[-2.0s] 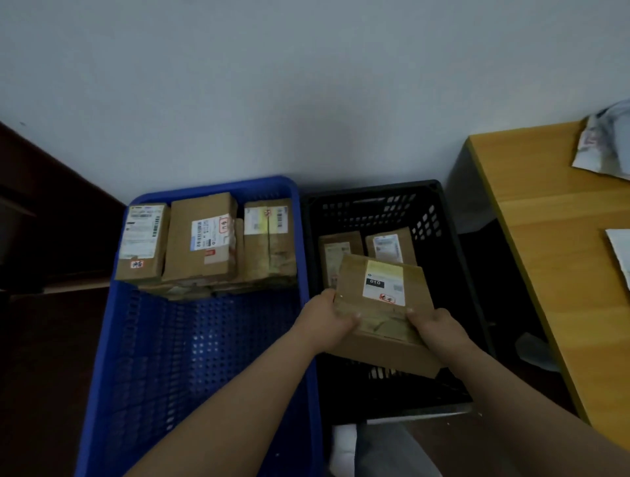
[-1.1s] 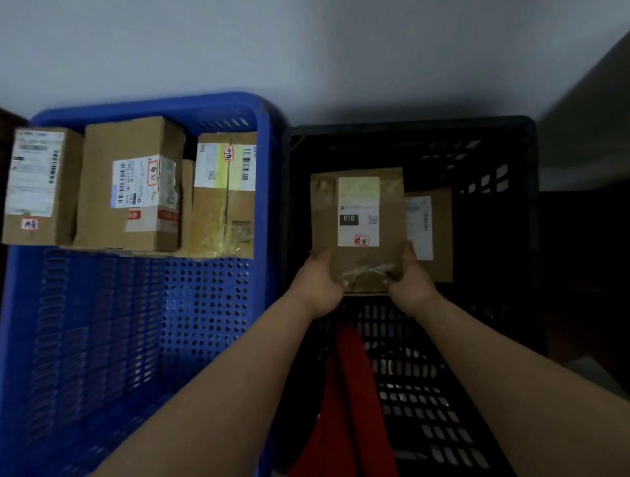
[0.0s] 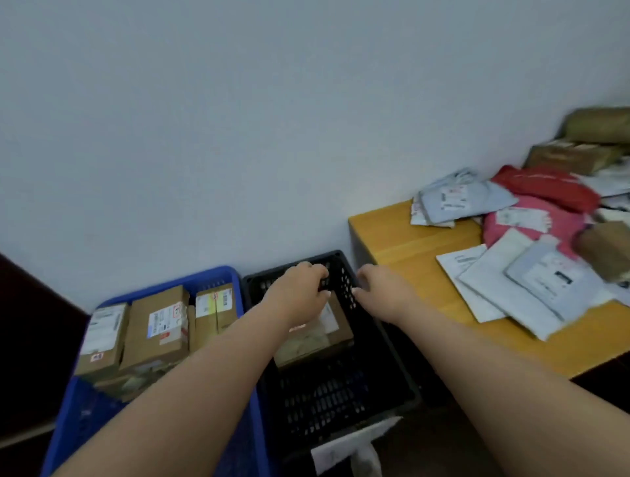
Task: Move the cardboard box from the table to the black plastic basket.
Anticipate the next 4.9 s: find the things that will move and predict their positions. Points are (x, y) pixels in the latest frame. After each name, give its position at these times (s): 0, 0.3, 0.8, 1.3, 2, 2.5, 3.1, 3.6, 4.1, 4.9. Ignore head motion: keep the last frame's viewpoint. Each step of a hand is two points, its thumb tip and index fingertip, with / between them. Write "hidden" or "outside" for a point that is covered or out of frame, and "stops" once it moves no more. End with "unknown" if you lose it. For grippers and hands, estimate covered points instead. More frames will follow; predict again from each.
cardboard box with large white barcode label: (598, 126) (598, 126) (598, 126) (598, 126) (598, 126) (598, 126) (597, 124) (580, 143) (603, 122) (527, 211)
left hand: (329, 289)/(328, 270) (440, 234)/(436, 214) outside outside outside outside outside outside outside (604, 176)/(601, 150)
right hand: (352, 285)/(358, 272) (482, 240)/(484, 225) outside outside outside outside outside outside outside outside/(618, 138)

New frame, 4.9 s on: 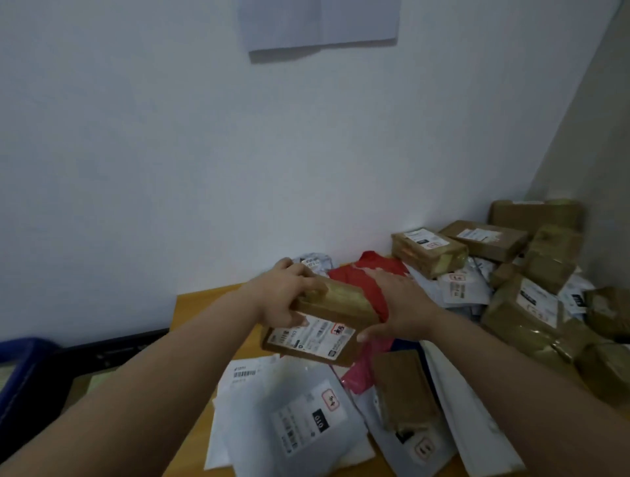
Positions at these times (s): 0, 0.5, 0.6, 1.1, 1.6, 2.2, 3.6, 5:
cardboard box with large white barcode label: (320, 323) (335, 283) (348, 273) (332, 296) (189, 363) (26, 472) (129, 382) (130, 395)
left hand: (307, 319)/(326, 282) (319, 273)/(271, 223) (338, 281)/(287, 244) (324, 305)/(295, 292) (158, 383)/(145, 365) outside (114, 410)/(114, 395) (54, 396)/(71, 366)
right hand: (356, 338)/(364, 266) (363, 288)/(358, 269) (382, 275)/(370, 265) (370, 291)/(353, 294) (205, 342)/(209, 355) (1, 473)/(72, 454) (124, 400)/(149, 363) (94, 383)/(112, 356)

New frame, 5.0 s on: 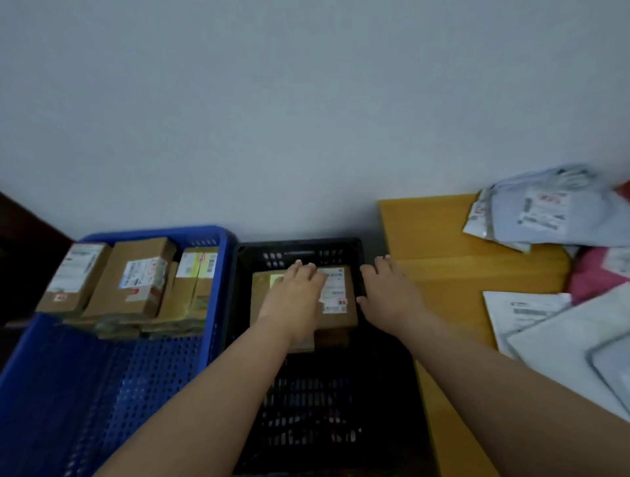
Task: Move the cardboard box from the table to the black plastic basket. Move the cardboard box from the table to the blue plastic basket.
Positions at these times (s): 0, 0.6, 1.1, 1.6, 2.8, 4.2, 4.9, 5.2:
taped cardboard box with 060 label: outside outside outside outside outside (583, 235) (413, 284) (318, 312)
left hand: (319, 299)/(323, 266) outside outside outside outside outside/(594, 238) (417, 301)/(385, 285) (294, 337)/(281, 320)
right hand: (357, 291)/(364, 262) outside outside outside outside outside (439, 273)/(436, 272) (337, 296)/(347, 293)

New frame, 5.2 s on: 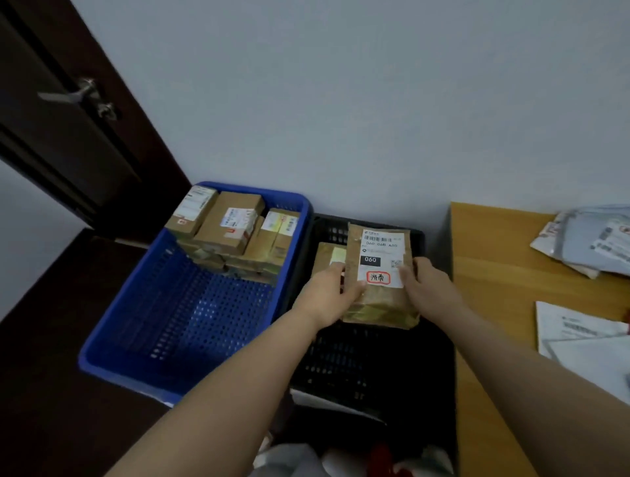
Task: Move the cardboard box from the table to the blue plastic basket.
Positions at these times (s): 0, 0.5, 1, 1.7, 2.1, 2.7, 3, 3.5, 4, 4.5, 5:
taped cardboard box with 060 label: (380, 274) (255, 273) (261, 226) (271, 221) stops
left hand: (364, 280)/(353, 269) (231, 284)/(235, 271) (239, 245)/(233, 226) (241, 249)/(256, 227) (233, 243)/(238, 228) (274, 185)/(297, 156) (490, 236)/(529, 185) unknown
right hand: (400, 264)/(407, 266) (259, 278)/(282, 266) (254, 250)/(281, 221) (272, 243)/(275, 225) (266, 245)/(275, 222) (305, 195)/(327, 161) (620, 301)/outside unknown

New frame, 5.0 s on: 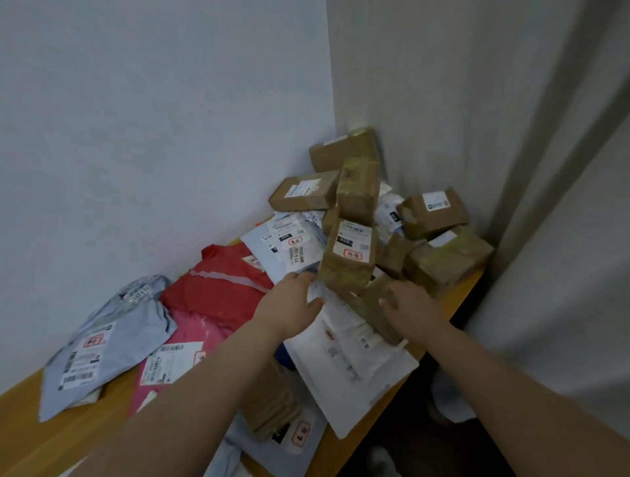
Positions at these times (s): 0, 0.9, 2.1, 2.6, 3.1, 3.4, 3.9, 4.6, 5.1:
small cardboard box with white 010 label: (348, 254) (353, 252) outside outside outside outside outside outside outside
left hand: (324, 295)/(318, 274) (341, 247)/(335, 254) outside outside outside unknown
right hand: (379, 295)/(386, 296) (369, 248)/(367, 239) outside/(103, 464) outside outside outside unknown

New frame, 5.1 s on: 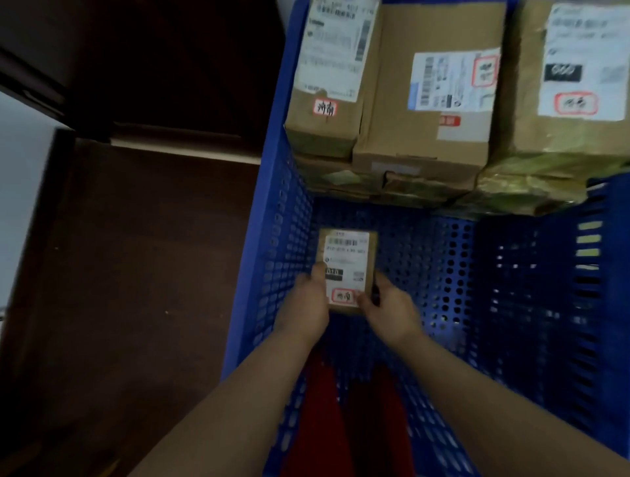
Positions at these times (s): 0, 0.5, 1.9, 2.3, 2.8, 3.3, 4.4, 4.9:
small cardboard box with white 010 label: (345, 269) (332, 241) hidden hidden hidden hidden hidden hidden
left hand: (326, 291)/(325, 260) (318, 271)/(318, 240) unknown
right hand: (355, 290)/(365, 268) (340, 273)/(358, 237) unknown

